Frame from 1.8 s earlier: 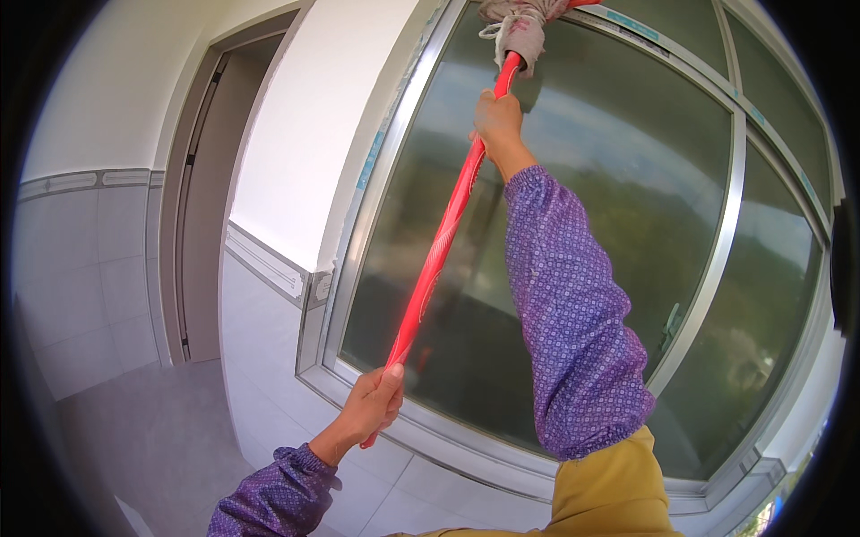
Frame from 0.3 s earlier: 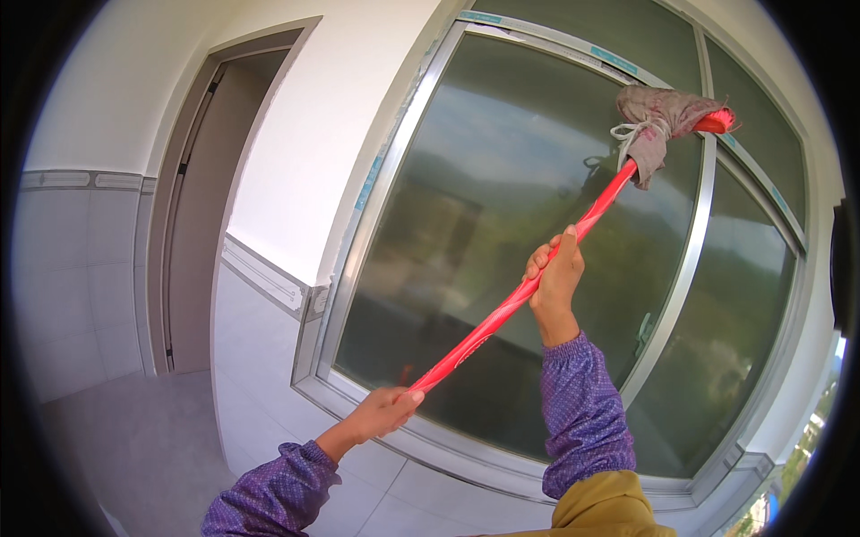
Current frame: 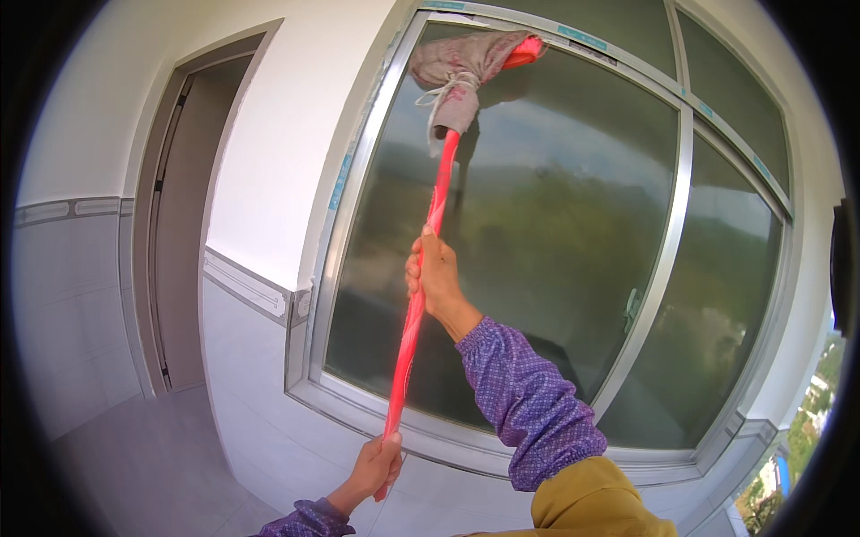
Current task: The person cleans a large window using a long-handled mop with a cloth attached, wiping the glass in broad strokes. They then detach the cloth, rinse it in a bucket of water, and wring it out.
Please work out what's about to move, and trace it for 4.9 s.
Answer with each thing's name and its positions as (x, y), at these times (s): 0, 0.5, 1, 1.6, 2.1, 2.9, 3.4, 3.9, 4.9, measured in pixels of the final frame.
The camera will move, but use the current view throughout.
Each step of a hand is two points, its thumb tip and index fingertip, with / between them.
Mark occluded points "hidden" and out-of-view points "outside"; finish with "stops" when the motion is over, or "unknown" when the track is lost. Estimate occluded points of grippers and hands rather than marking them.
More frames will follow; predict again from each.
red broom with cloth tied over its head: (439, 195) (540, 186) (613, 226) (544, 370) (410, 369) (364, 356) (231, 402) (153, 422) (153, 440)
aluminium-framed sliding window pane: (511, 222) (511, 222) (537, 228) (537, 229) (537, 229) (509, 217) (297, 250) stops
left hand: (395, 434)/(391, 455) (453, 412)/(444, 426) (495, 436)/(475, 440) (418, 525)/(410, 531) (380, 529)/(371, 534) (335, 522)/(327, 527) outside outside unknown
right hand: (433, 224)/(421, 249) (533, 207)/(512, 229) (604, 250)/(581, 265) (479, 474)/(462, 485) (383, 473)/(377, 487) (325, 464)/(325, 479) (218, 536)/outside (154, 487)/(167, 501) (112, 464)/(131, 478)

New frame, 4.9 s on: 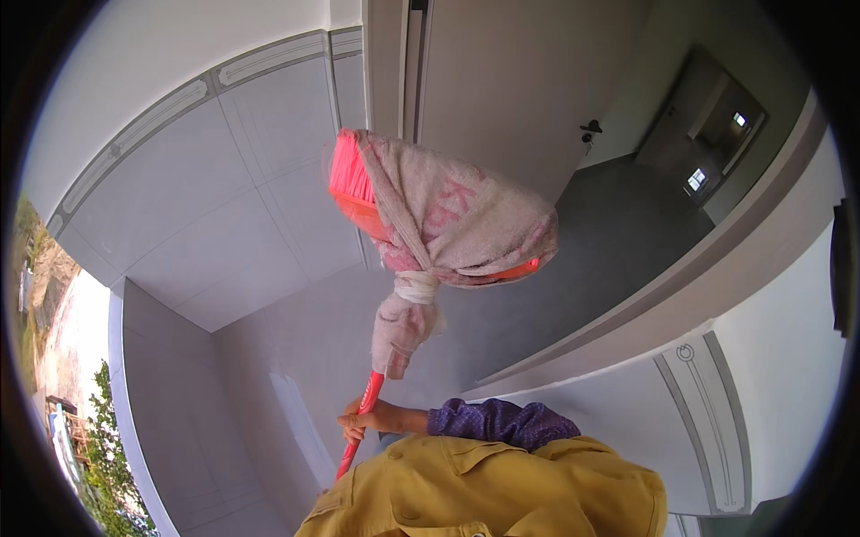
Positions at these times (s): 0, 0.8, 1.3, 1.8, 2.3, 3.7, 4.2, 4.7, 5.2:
red broom with cloth tied over its head: (400, 329) (422, 331) (439, 352) (473, 344) (512, 388) (433, 346) (441, 355) (449, 358) (457, 403)
aluminium-framed sliding window pane: hidden hidden hidden hidden hidden hidden (638, 391) outside outside
left hand: (340, 483)/(331, 490) (321, 418)/(311, 419) (328, 400)/(318, 399) (344, 370)/(335, 367) (364, 296)/(360, 293) (388, 248)/(387, 247) (401, 249)/(399, 247) (420, 239)/(419, 237) (431, 246)/(430, 241)
right hand: (340, 420)/(364, 432) (321, 353)/(330, 374) (337, 343)/(340, 363) (364, 321)/(363, 339) (445, 317)/(431, 324) (433, 314)/(425, 307) (443, 315)/(433, 305) (455, 303)/(444, 295) (463, 305)/(453, 302)

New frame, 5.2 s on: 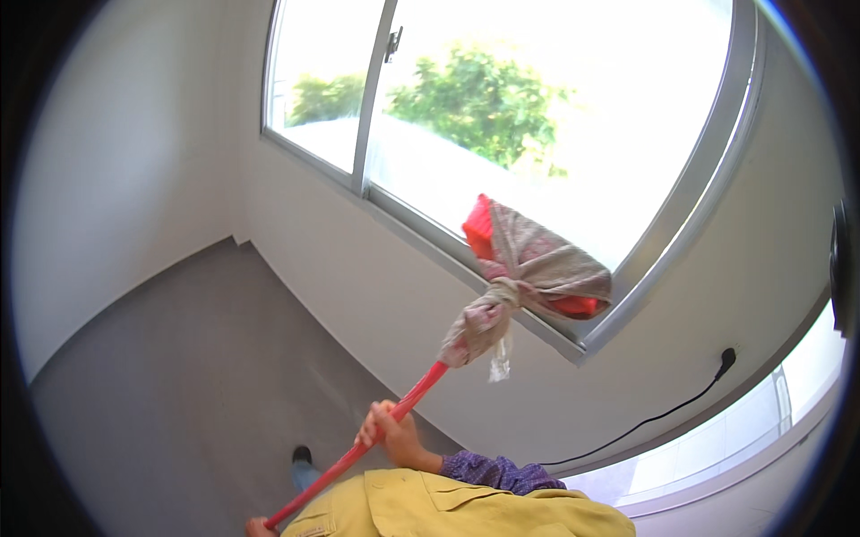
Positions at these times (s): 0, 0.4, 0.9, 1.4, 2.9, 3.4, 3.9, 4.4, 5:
red broom with cloth tied over its head: (464, 342) (473, 308) (600, 173) (475, 296) (637, 194) (574, 45) (641, 84) (718, 132) (563, 36)
left hand: (279, 527)/(274, 533) (305, 470)/(297, 474) (394, 354)/(383, 363) (309, 424)/(301, 429) (403, 306)/(393, 313) (445, 265)/(426, 277) (481, 265)/(458, 272) (519, 253)/(493, 259) (447, 264)/(426, 270)
right hand: (375, 405)/(380, 421) (421, 336)/(419, 356) (568, 166)/(565, 192) (408, 320)/(409, 334) (602, 185)/(594, 197) (552, 52)/(549, 69) (627, 86)/(619, 101) (710, 134)/(698, 145) (554, 52)/(558, 70)

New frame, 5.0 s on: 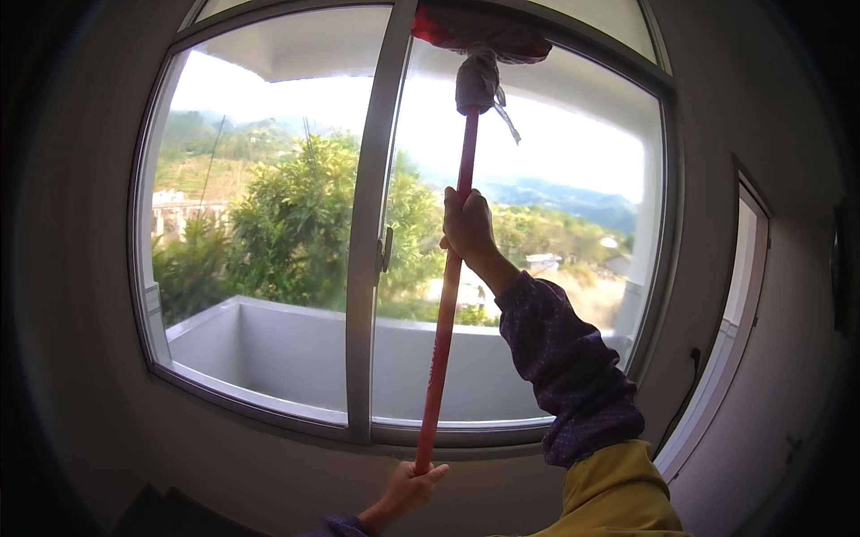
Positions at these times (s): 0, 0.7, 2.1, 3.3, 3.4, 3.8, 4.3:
red broom with cloth tied over its head: (466, 168) (471, 303) (459, 163) (342, 213) (339, 168) (210, 189) (166, 188)
left hand: (442, 463)/(426, 480) outside (416, 484)/(409, 501) (308, 504)/(306, 516) (293, 476)/(292, 488) (268, 474)/(266, 490) (217, 435)/(208, 450)
right hand: (455, 189)/(459, 208) (436, 398)/(444, 402) (462, 185)/(440, 220) (343, 220)/(325, 259) (352, 175)/(330, 212) (215, 205)/(210, 241) (175, 198)/(170, 229)

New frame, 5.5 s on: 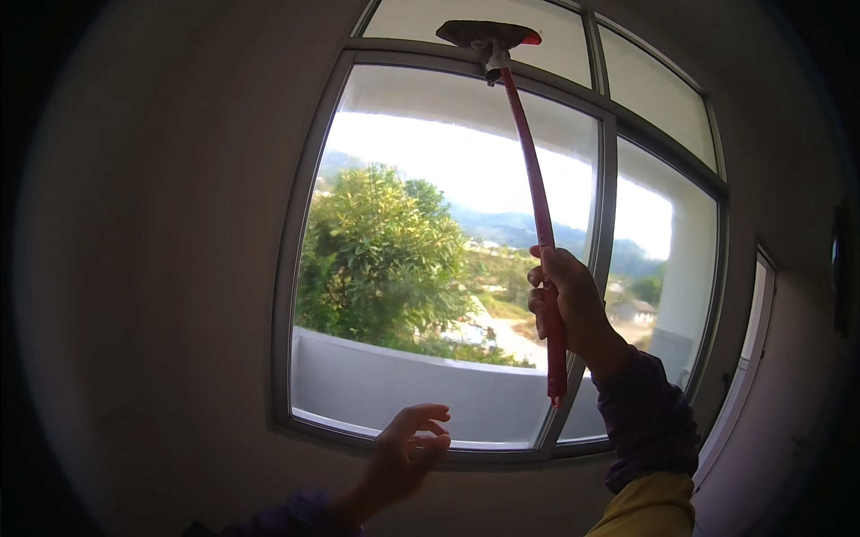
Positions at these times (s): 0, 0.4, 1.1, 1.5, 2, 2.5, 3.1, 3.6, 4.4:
red broom with cloth tied over its head: (527, 148) (590, 138) (578, 111) (590, 106) (460, 68) (645, 127) (676, 221) (705, 199) (730, 234)
left hand: (446, 436)/(440, 410) (383, 482)/(388, 489) outside outside outside outside outside outside (493, 536)/outside
right hand: (552, 245)/(536, 252) (671, 258)/(664, 259) (644, 213)/(640, 215) (640, 192)/(639, 209) (495, 125)/(507, 136) (721, 243)/(725, 244) (701, 342)/(693, 361) (720, 263)/(716, 280) (736, 287)/(732, 307)

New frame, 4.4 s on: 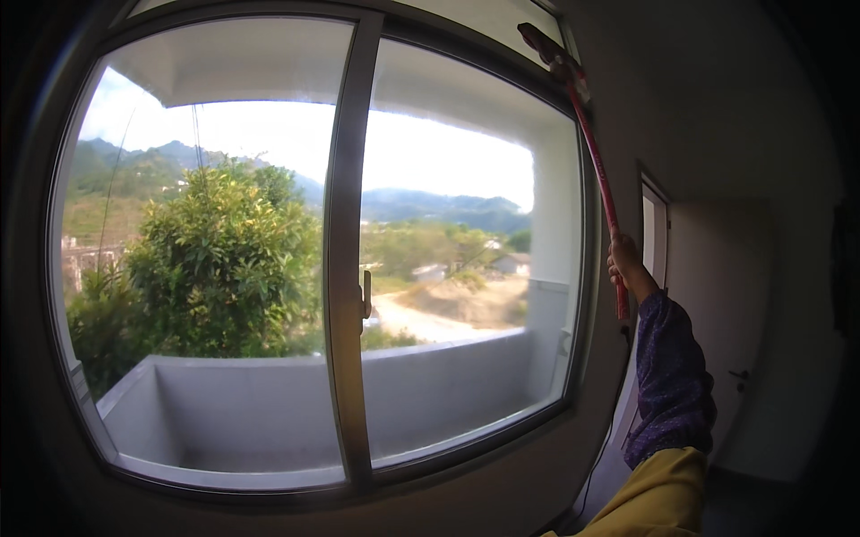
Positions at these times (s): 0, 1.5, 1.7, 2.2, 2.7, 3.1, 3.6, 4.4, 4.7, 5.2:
red broom with cloth tied over its head: (593, 148) outside outside outside outside outside outside outside outside outside

